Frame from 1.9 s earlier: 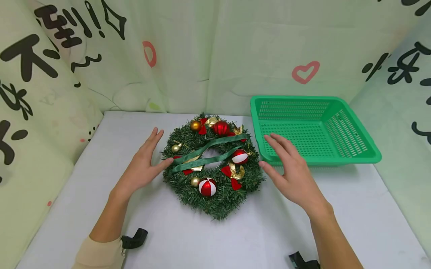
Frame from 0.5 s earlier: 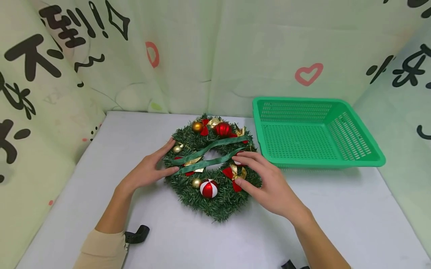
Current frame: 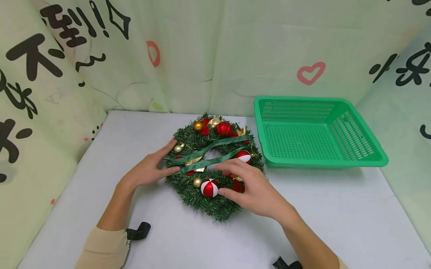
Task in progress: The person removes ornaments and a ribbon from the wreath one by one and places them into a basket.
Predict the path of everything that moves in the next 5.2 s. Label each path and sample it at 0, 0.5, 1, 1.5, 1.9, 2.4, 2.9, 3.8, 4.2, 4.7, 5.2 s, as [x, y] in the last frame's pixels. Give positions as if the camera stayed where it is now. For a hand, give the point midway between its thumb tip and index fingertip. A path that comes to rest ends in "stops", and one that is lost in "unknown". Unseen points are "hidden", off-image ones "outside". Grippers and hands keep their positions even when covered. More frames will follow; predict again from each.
red and white striped ball ornament: [209, 188] [209, 188] [209, 188] [209, 188] [209, 190] [209, 190] [209, 189] [213, 183] [217, 179] [229, 169] [245, 153]
right hand: [221, 179] [218, 182] [217, 182] [215, 185] [215, 186] [215, 188] [215, 186] [218, 181] [222, 179] [234, 169] [250, 153]

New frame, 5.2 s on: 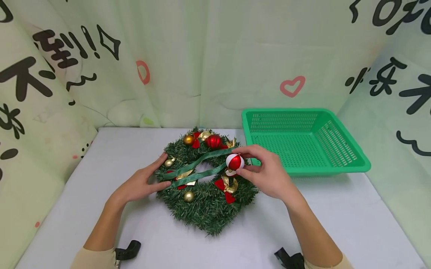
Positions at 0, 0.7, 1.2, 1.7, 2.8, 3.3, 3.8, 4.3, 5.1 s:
red and white striped ball ornament: [234, 162] [252, 145] [261, 140] [266, 141] [265, 141] [262, 144] [262, 145] [258, 149] [258, 149]
right hand: [240, 162] [256, 144] [266, 138] [270, 139] [269, 140] [266, 142] stops

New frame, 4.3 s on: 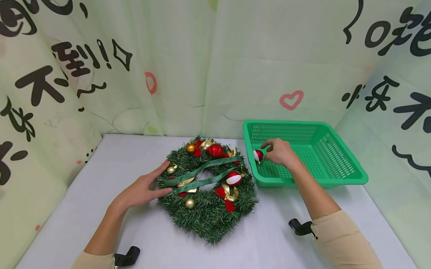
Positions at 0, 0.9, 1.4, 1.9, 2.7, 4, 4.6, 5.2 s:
right hand: [267, 153] [265, 151] [265, 148] [265, 146] [263, 147] [258, 155] [254, 161] [252, 165]

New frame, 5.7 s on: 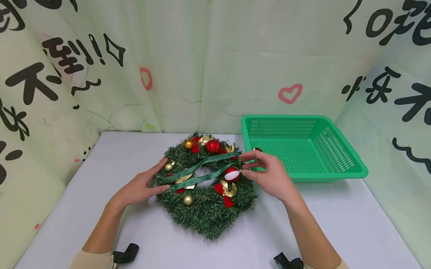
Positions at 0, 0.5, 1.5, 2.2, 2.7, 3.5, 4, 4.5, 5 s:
right hand: [247, 164] [245, 169] [238, 172] [234, 174] [233, 175] [234, 175] [236, 174] stops

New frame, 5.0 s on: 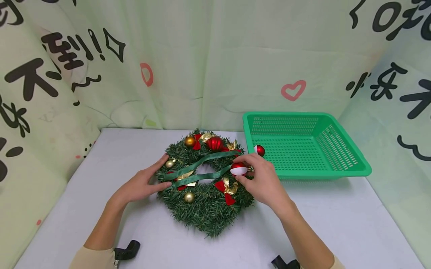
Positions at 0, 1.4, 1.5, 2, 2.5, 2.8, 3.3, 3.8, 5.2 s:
red and white striped ball ornament: [238, 169] [254, 156] [256, 155] [264, 152] [266, 153] [266, 153] [267, 154] [266, 153] [270, 169]
right hand: [240, 170] [256, 157] [258, 156] [266, 152] stops

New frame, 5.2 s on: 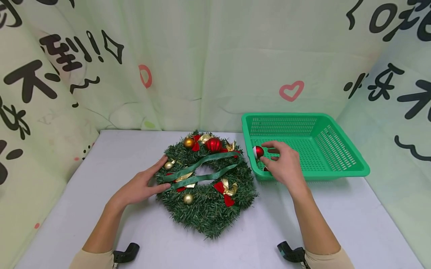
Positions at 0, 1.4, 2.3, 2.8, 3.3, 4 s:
right hand: [267, 151] [242, 161] [218, 177] [209, 183] [199, 192] [195, 196]

